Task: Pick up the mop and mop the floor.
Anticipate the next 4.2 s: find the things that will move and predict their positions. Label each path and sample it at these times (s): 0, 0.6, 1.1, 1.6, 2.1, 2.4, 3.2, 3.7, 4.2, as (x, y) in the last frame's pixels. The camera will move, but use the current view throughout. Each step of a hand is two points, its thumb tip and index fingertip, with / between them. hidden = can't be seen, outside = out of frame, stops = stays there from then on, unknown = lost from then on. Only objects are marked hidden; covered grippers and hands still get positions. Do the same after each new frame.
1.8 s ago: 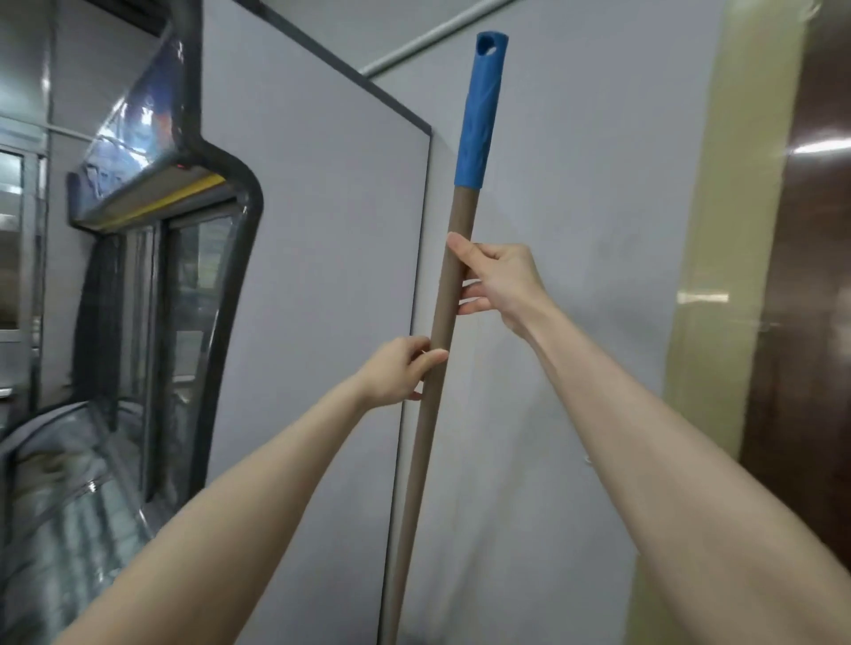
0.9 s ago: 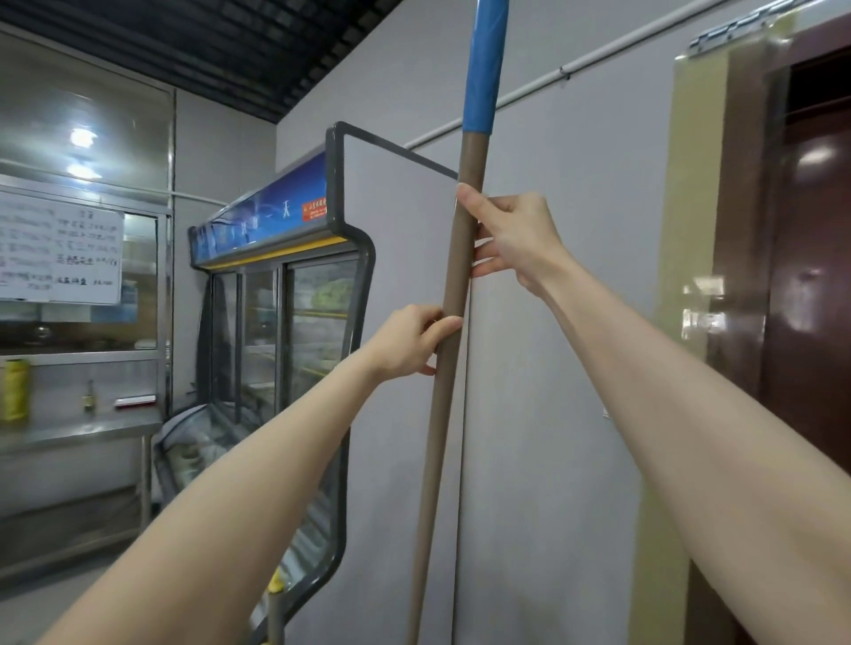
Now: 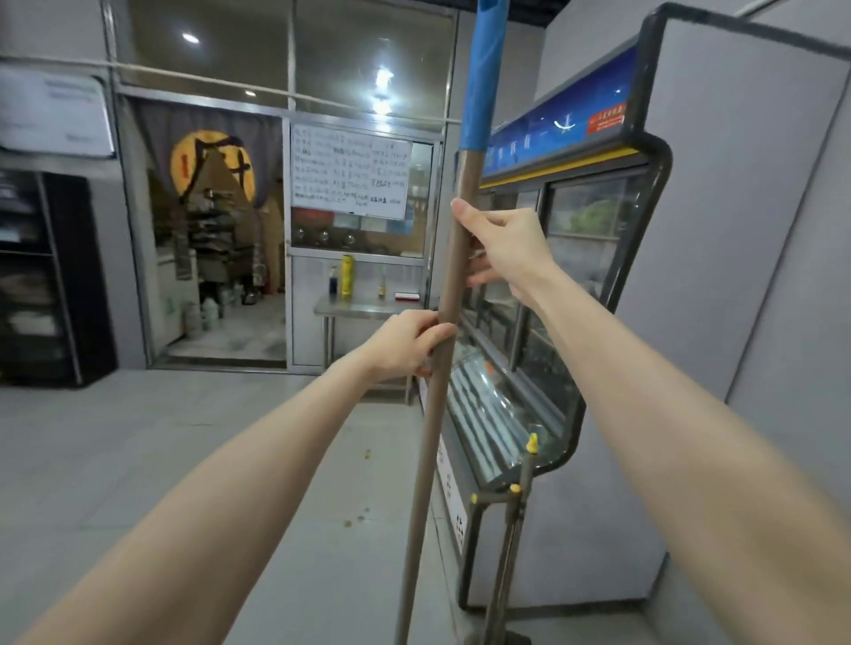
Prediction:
string mop with blue grip: (433, 419) (280, 401) (259, 472) (261, 521) outside outside (288, 594) (261, 551) (282, 538)
left hand: (451, 325)/(444, 345) (299, 376)/(302, 384) (284, 454)/(279, 454) (299, 503)/(297, 503) (311, 590)/(310, 618) outside (330, 570)/(333, 578) (295, 564)/(295, 558) (311, 562)/(317, 561)
right hand: (451, 202)/(450, 233) (296, 315)/(296, 320) (280, 401)/(284, 404) (307, 380)/(301, 402) (329, 545)/(327, 555) (364, 630)/(355, 632) (313, 570)/(311, 562) (263, 573)/(272, 552) (269, 555)/(277, 549)

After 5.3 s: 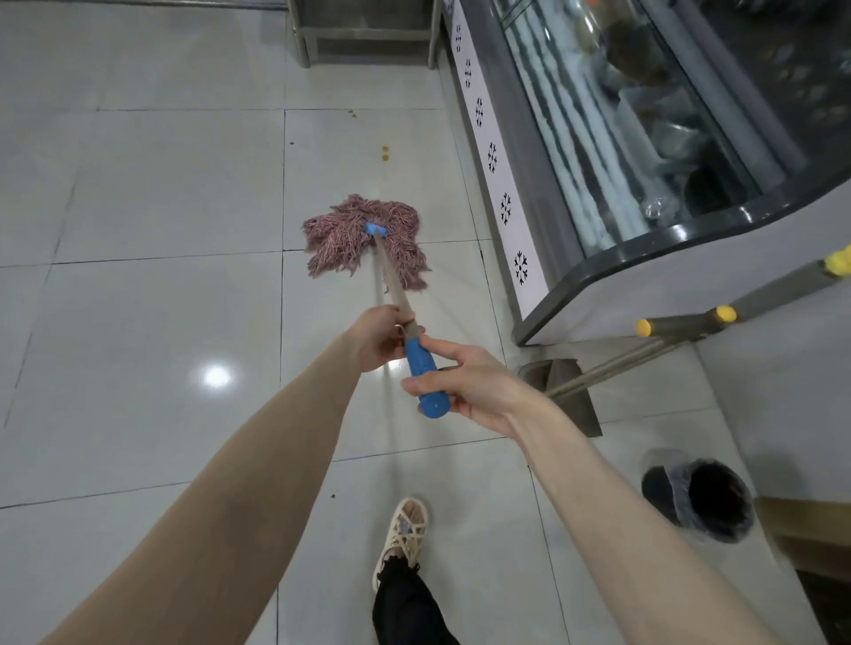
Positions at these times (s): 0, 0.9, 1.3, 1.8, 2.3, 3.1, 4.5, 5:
string mop with blue grip: (395, 290) (370, 97) (341, 30) outside outside outside outside outside
left hand: (412, 317)/(417, 319) (389, 145)/(392, 143) (358, 78)/(361, 74) (359, 14)/(363, 12) outside outside outside outside
right hand: (400, 383)/(416, 337) (375, 141)/(391, 134) (329, 55)/(352, 60) outside outside outside outside outside

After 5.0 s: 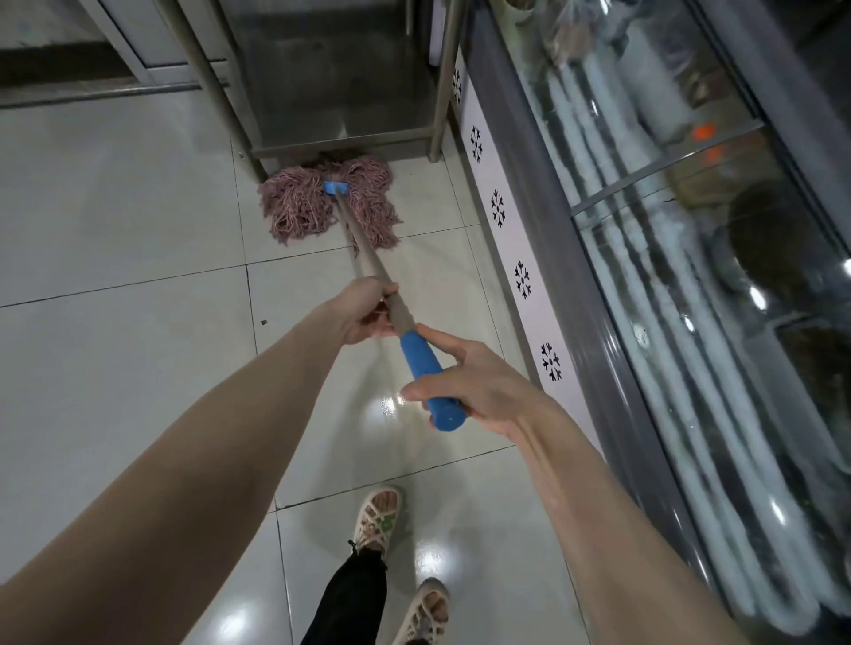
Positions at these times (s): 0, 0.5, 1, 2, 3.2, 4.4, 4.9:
string mop with blue grip: (372, 261) (544, 357) (485, 456) (101, 609) outside outside outside
left hand: (397, 289)/(400, 296) (567, 382)/(572, 386) (505, 460)/(504, 461) (196, 566)/(197, 581) outside outside outside
right hand: (400, 398)/(408, 328) (616, 550)/(604, 444) outside/(527, 553) outside outside unknown

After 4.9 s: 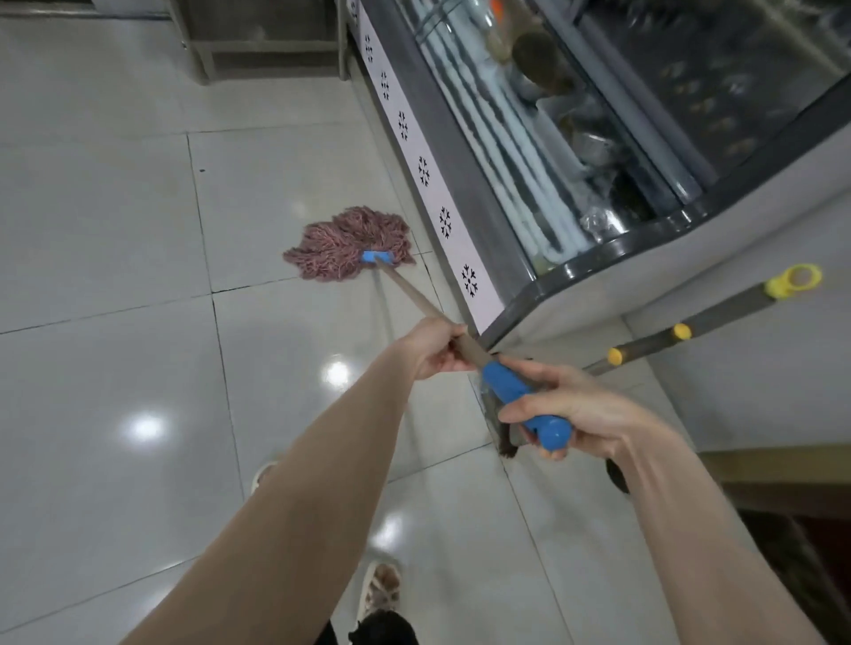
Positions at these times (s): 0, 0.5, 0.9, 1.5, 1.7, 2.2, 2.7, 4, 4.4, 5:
string mop with blue grip: (423, 305) (446, 355) (287, 429) outside outside outside outside outside outside outside
left hand: (465, 332)/(467, 336) (469, 369)/(471, 374) (327, 423)/(332, 432) (157, 580)/(161, 600) (227, 611)/(237, 613) outside outside outside outside outside
right hand: (497, 417)/(490, 356) (491, 476)/(484, 406) (301, 593)/(323, 479) outside outside outside outside unknown

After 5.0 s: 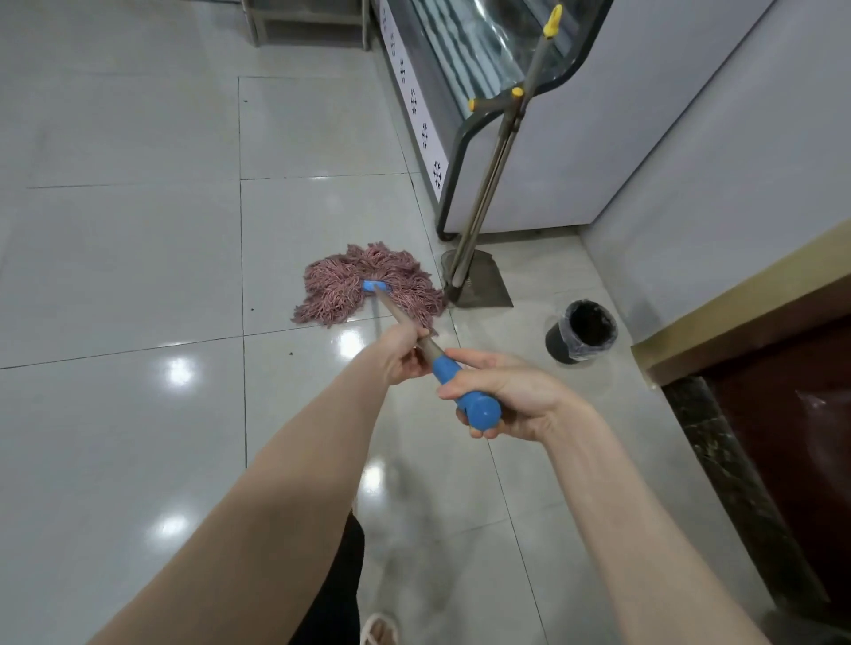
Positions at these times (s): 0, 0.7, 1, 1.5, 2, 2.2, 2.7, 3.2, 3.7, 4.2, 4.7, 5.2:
string mop with blue grip: (403, 321) (352, 86) (345, 26) outside outside outside outside outside outside outside outside outside
left hand: (425, 334)/(428, 336) (372, 119)/(375, 115) (365, 64)/(366, 60) outside outside outside outside outside outside outside outside outside
right hand: (435, 389)/(433, 347) (358, 82)/(368, 88) (352, 17)/(355, 6) outside outside outside outside outside outside outside outside outside

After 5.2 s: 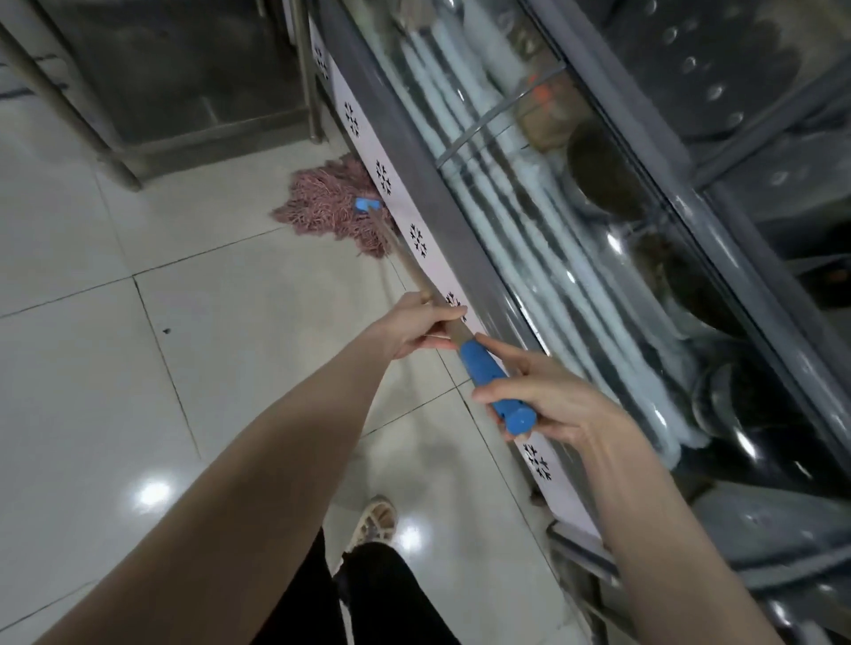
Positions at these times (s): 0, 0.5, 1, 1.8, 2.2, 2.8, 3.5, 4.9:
string mop with blue grip: (419, 275) (374, 324) (100, 412) (93, 523) (340, 621) outside outside outside
left hand: (468, 313)/(457, 308) (422, 365)/(405, 339) (195, 426)/(165, 425) (210, 518)/(202, 511) (424, 616)/(414, 608) outside outside outside
right hand: (469, 398)/(468, 333) (411, 469)/(418, 396) (144, 580)/(178, 480) outside/(195, 595) outside outside outside outside

